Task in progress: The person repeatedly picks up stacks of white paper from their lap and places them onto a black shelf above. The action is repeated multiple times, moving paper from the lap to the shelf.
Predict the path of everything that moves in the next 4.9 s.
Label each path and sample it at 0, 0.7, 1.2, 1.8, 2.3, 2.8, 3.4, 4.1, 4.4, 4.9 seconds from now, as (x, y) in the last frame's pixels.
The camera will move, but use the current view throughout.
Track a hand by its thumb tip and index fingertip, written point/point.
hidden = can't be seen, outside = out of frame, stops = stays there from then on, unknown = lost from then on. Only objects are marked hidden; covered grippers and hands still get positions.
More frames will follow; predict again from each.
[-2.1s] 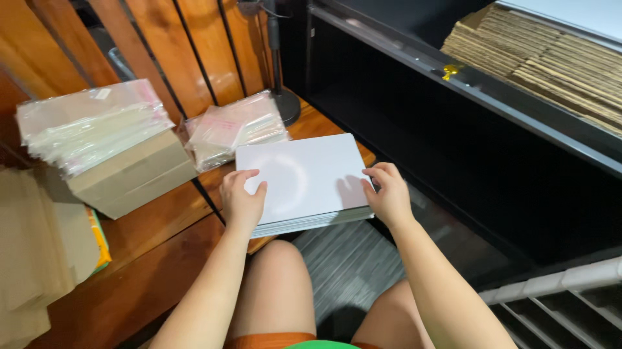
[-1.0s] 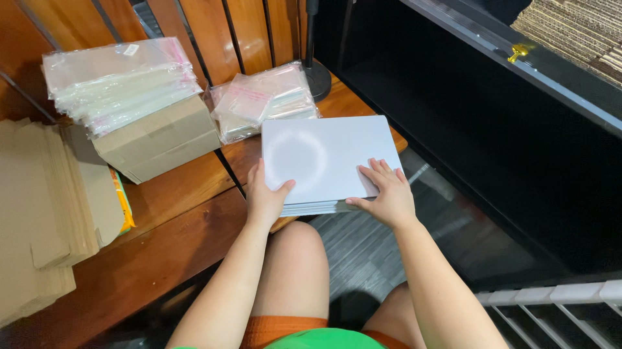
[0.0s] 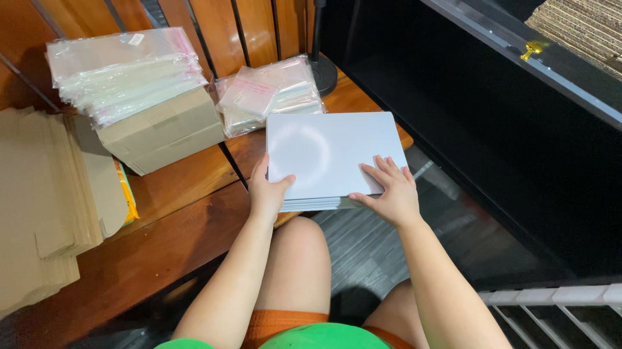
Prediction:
left hand: (293, 177)/(266, 156) (284, 170)/(269, 159) (270, 172)/(266, 162) (270, 176)/(269, 160) (276, 130)/(276, 119) (281, 126)/(275, 116) (286, 144)/(283, 139) (283, 171)/(269, 153) (283, 175)/(268, 156) (281, 182)/(268, 163)
right hand: (349, 196)/(362, 166) (342, 198)/(358, 165) (341, 197)/(358, 165) (342, 199)/(358, 165) (342, 198)/(357, 166) (343, 197)/(358, 166) (344, 198)/(358, 166) (321, 196)/(317, 194) (371, 186)/(368, 188) (417, 177)/(417, 179)

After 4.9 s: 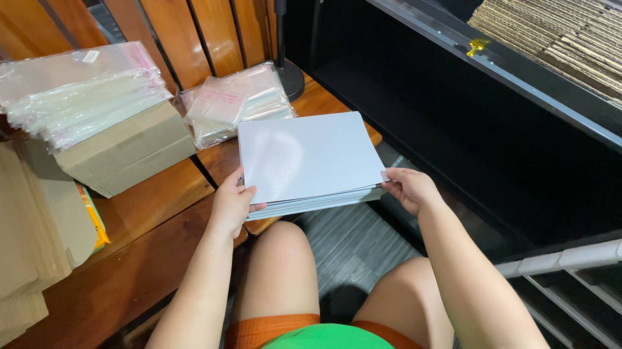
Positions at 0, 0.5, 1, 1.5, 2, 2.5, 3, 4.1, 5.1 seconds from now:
glossy white paper sheet: (309, 157) (310, 157) (313, 154) (358, 110) outside outside outside outside outside
left hand: (255, 186)/(241, 169) (255, 187)/(240, 171) (254, 184)/(242, 169) (256, 139)/(249, 115) (420, 27)/outside outside outside outside outside
right hand: (387, 170)/(387, 171) (376, 170)/(379, 169) (378, 172)/(378, 160) (446, 143)/(445, 123) outside outside outside outside outside

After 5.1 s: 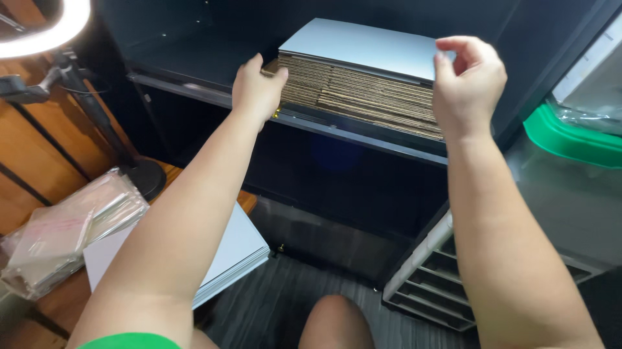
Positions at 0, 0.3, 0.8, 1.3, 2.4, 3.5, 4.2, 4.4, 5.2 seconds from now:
glossy white paper sheet: (222, 244) (222, 244) (222, 244) (222, 244) (222, 244) (154, 257) (144, 262) (145, 261) (166, 251)
left hand: (284, 66)/(257, 54) (239, 168)/(226, 151) (100, 306)/(89, 297) (100, 322)/(92, 309) (93, 325)/(90, 309) (85, 319)/(86, 305) (94, 316)/(78, 302) (93, 310)/(76, 297) (102, 312)/(82, 300)
right hand: (441, 54)/(437, 46) (341, 115)/(335, 106) (256, 218)/(251, 211) (204, 284)/(205, 265) (204, 283)/(209, 260) (206, 277)/(213, 260) (195, 292)/(197, 298) (166, 311)/(161, 311) (250, 238)/(253, 242)

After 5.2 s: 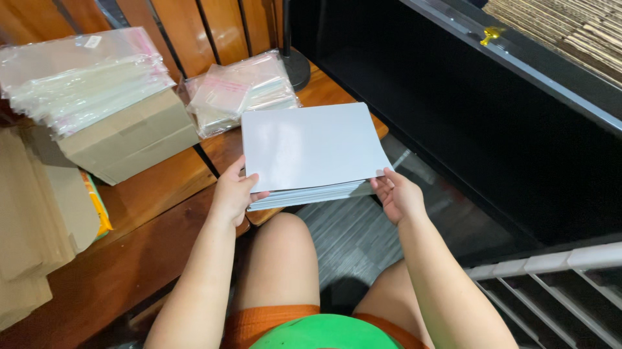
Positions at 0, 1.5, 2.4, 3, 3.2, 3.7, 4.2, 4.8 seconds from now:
glossy white paper sheet: (314, 146) (315, 148) (481, 0) outside outside outside outside outside
left hand: (260, 174)/(244, 157) (260, 175)/(246, 157) (365, 52)/(322, 3) outside outside outside outside outside
right hand: (384, 167)/(382, 172) (384, 166)/(384, 157) outside outside outside outside outside outside

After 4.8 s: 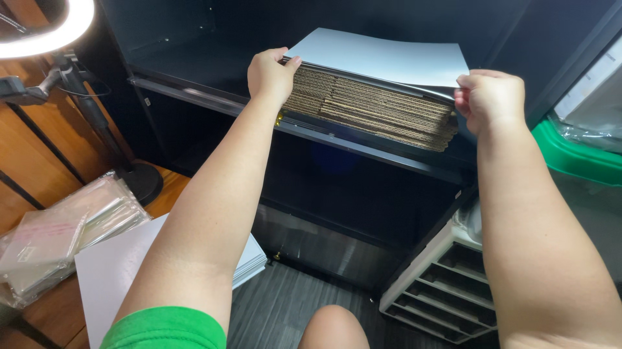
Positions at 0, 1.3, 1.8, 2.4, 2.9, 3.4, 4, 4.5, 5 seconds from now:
glossy white paper sheet: (377, 58) (370, 71) stops
glossy white paper sheet: (117, 264) (117, 264) (117, 264) (117, 264) (117, 264) (117, 264) (140, 272) (136, 273) (119, 283)
left hand: (298, 57)/(286, 49) (289, 69)/(278, 56) (200, 215)/(201, 207) (88, 332)/(71, 320) (96, 329)/(77, 317) (96, 329)/(79, 319) (94, 330)/(81, 318) (81, 321)/(77, 311) (89, 327)/(68, 310)
right hand: (457, 78)/(465, 74) (427, 89)/(437, 83) (301, 177)/(297, 169) (204, 290)/(206, 264) (194, 297)/(197, 268) (195, 298)/(201, 265) (195, 298)/(204, 266) (195, 298)/(204, 267) (196, 291)/(199, 282)

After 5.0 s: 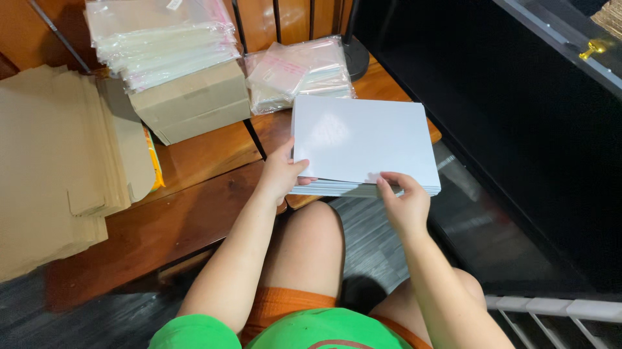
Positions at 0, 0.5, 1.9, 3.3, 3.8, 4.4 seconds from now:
glossy white paper sheet: (363, 141) (365, 140) (368, 140) (419, 109) outside outside
left hand: (309, 160)/(294, 138) (310, 156)/(292, 137) (307, 162)/(292, 139) (306, 132)/(298, 107) (528, 19)/outside outside
right hand: (376, 182)/(381, 176) (322, 184)/(316, 179) (432, 170)/(431, 173) (499, 153)/(500, 133) outside outside

